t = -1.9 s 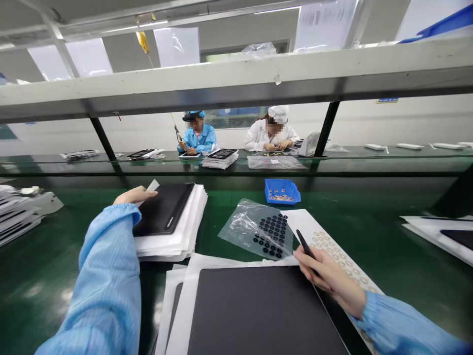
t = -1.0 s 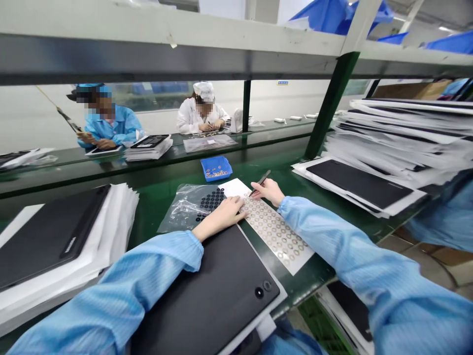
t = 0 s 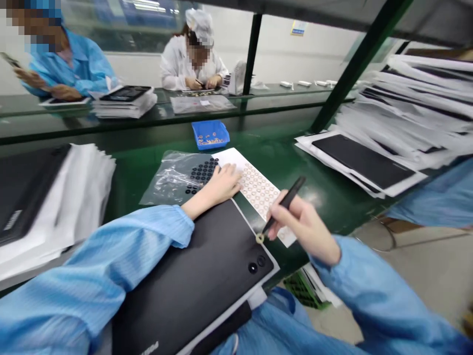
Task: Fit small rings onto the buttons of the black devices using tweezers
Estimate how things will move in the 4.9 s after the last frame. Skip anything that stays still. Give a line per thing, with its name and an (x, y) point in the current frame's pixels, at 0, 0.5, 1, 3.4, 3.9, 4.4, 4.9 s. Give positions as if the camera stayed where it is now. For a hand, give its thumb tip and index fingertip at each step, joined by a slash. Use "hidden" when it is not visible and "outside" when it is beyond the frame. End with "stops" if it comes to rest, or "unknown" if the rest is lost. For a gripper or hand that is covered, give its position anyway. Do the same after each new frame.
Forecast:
black tweezers: (283, 205) (294, 240) (293, 240) hidden hidden (306, 249) (307, 259)
small gold adhesive ring: (259, 238) (263, 263) (262, 262) hidden hidden (262, 259) (262, 259)
left hand: (240, 183)/(243, 175) (253, 286)/(261, 270) (261, 288)/(265, 275) unknown
right hand: (268, 201)/(272, 208) (282, 233)/(281, 247) (280, 235)/(280, 248) unknown

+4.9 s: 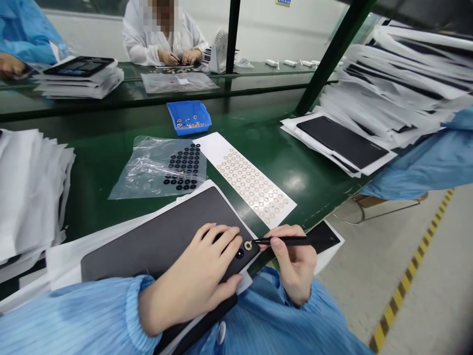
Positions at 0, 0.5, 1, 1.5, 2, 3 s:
black tweezers: (292, 241) (296, 249) (295, 247) (293, 243) (293, 240) (295, 154)
small gold adhesive ring: (248, 245) (248, 245) (248, 245) (248, 245) (249, 245) (241, 182)
right hand: (273, 235)/(270, 241) (274, 245)/(271, 251) (268, 240)/(268, 244) (271, 237)/(269, 244) (272, 233)/(269, 243) (251, 161)/(262, 170)

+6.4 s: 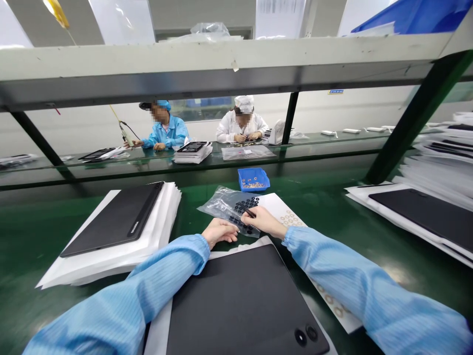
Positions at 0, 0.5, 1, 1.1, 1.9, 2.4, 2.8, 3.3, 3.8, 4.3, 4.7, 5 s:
black tweezers: (250, 213) (292, 265) (322, 312) (323, 312) (320, 319) (351, 301) (341, 297) (343, 298) (282, 221) (238, 207) (311, 282) (333, 313)
left hand: (238, 221)/(239, 223) (254, 252)/(238, 261) (283, 304)/(257, 308) (283, 304)/(257, 308) (281, 302)/(258, 310) (295, 339)/(312, 338) (294, 340)/(311, 341) (286, 338)/(308, 342) outside/(309, 350) (288, 348)/(307, 340) (290, 332)/(302, 331) (289, 329)/(295, 329)
right hand: (244, 221)/(246, 226) (289, 283)/(292, 292) (313, 328)/(318, 340) (314, 328)/(318, 340) (314, 327)/(330, 339) (334, 300)/(328, 309) (325, 301)/(324, 307) (328, 300)/(327, 311) (261, 227)/(270, 231) (231, 218)/(233, 219) (300, 285)/(311, 299) (312, 321)/(321, 328)

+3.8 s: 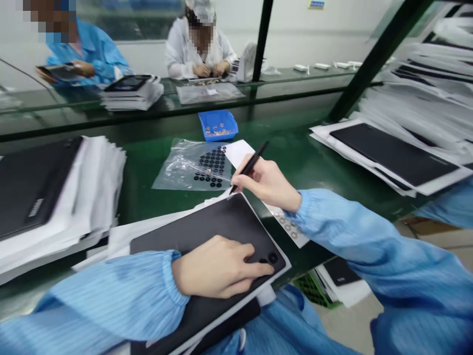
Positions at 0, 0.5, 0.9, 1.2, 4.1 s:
black tweezers: (249, 166) (197, 158) (276, 220) (291, 239) hidden
black tablet with white foam sheet: (207, 264) (207, 264) (207, 264) (207, 264) (203, 193)
small black ring: (273, 257) (273, 257) (273, 257) (273, 257) (277, 216)
left hand: (251, 280)/(270, 269) (253, 274)/(269, 263) (255, 265)/(265, 259) (255, 263)/(260, 259) (76, 190)/(115, 166)
right hand: (223, 178)/(235, 180) (190, 174)/(193, 174) (265, 225)/(275, 233) (274, 250)/(280, 252) unknown

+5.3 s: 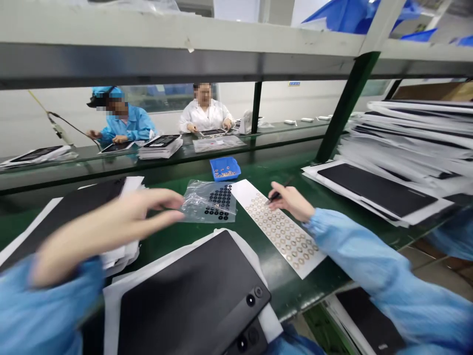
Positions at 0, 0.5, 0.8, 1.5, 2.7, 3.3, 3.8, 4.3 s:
black tweezers: (277, 194) (267, 186) (266, 188) (287, 264) (287, 264) (287, 264) (292, 268) (293, 271)
black tablet with white foam sheet: (191, 304) (191, 304) (191, 304) (193, 293) stops
right hand: (269, 183)/(272, 199) (257, 188)/(262, 190) (253, 185)/(259, 192) (271, 260)/(273, 274) (269, 263)/(272, 275) (268, 263)/(271, 274) (275, 266)/(275, 275) (276, 270)/(276, 278)

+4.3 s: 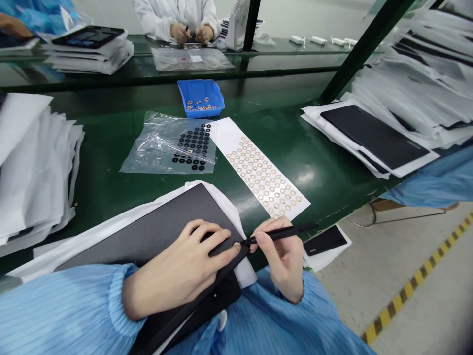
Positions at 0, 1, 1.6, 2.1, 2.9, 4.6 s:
black tweezers: (281, 233) (303, 218) (197, 53) (176, 157) (171, 159) (177, 164)
clear plastic sheet of black rings: (171, 145) (171, 145) (171, 145) (171, 145) (151, 144) (145, 144)
small gold adhesive ring: (237, 246) (250, 245) hidden hidden hidden hidden
left hand: (213, 259)/(239, 250) (217, 255)/(231, 240) (226, 253)/(231, 232) (188, 195)/(190, 193) (174, 160)/(182, 169) (172, 164)/(178, 164)
right hand: (260, 231)/(259, 240) (274, 221)/(275, 229) (178, 66)/(180, 61) (182, 159)/(185, 162) (172, 166)/(173, 172) (176, 171)/(179, 179)

